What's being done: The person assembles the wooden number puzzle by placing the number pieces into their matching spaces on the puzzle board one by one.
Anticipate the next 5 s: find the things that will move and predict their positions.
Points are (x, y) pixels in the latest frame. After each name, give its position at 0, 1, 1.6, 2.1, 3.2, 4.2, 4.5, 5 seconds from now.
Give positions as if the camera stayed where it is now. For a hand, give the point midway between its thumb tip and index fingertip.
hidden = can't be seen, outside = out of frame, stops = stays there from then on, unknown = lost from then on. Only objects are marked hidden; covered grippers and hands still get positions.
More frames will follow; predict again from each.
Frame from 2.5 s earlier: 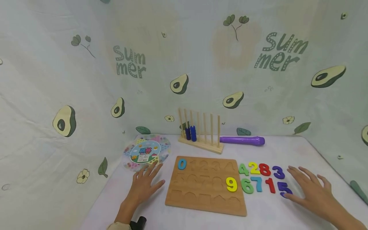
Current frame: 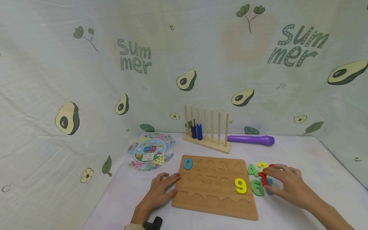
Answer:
red number 1 piece: (264, 179) (251, 174) (242, 171) (238, 170) (227, 167) (216, 166) (212, 165) (208, 164)
right hand: (267, 184) (253, 179) (244, 177) (240, 175) (229, 172) (218, 170) (213, 169) (208, 168)

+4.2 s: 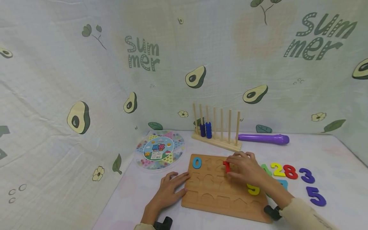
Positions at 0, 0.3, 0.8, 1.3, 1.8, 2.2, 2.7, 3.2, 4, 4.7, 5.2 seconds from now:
red number 1 piece: (227, 166) (223, 166) (218, 165) (213, 164) (211, 163) stops
right hand: (228, 171) (224, 170) (219, 168) (214, 168) (212, 167) (210, 167) (210, 167) (214, 167) (238, 170) (252, 172) (265, 173)

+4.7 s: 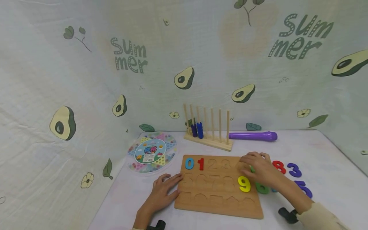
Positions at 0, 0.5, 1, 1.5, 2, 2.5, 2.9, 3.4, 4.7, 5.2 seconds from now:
yellow number 2 piece: (267, 166) (267, 166) (267, 166) (268, 166) (267, 166) (268, 166) (267, 163) (261, 161) (244, 159) (240, 159)
right hand: (242, 170) (255, 170) (263, 169) (268, 170) (269, 170) (268, 170) (269, 168) (262, 165) (246, 163) (240, 163)

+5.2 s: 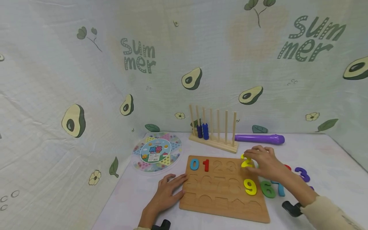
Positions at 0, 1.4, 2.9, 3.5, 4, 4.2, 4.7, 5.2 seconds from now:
yellow number 2 piece: (247, 161) (232, 162) (221, 164) (218, 165) stops
right hand: (247, 165) (233, 166) (221, 170) (218, 170) (218, 170) (218, 171) (224, 168) (239, 169)

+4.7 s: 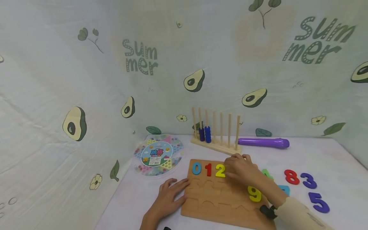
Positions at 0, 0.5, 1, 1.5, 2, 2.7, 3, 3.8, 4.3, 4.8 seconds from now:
right hand: (227, 172) (243, 174) (260, 177) (275, 179) (290, 179) (308, 182) (310, 183) (312, 186) (314, 188) (316, 186)

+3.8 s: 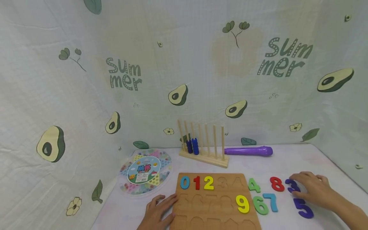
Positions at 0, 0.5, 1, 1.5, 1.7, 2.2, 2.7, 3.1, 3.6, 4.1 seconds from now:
purple number 3 piece: (293, 186) (293, 186) (294, 183) (289, 178) (286, 177) (279, 176) (268, 173) (259, 174) (248, 177) (242, 178)
right hand: (295, 190) (297, 192) (299, 190) (294, 184) (291, 182) (283, 182) (272, 180) (261, 181) (250, 184) (244, 184)

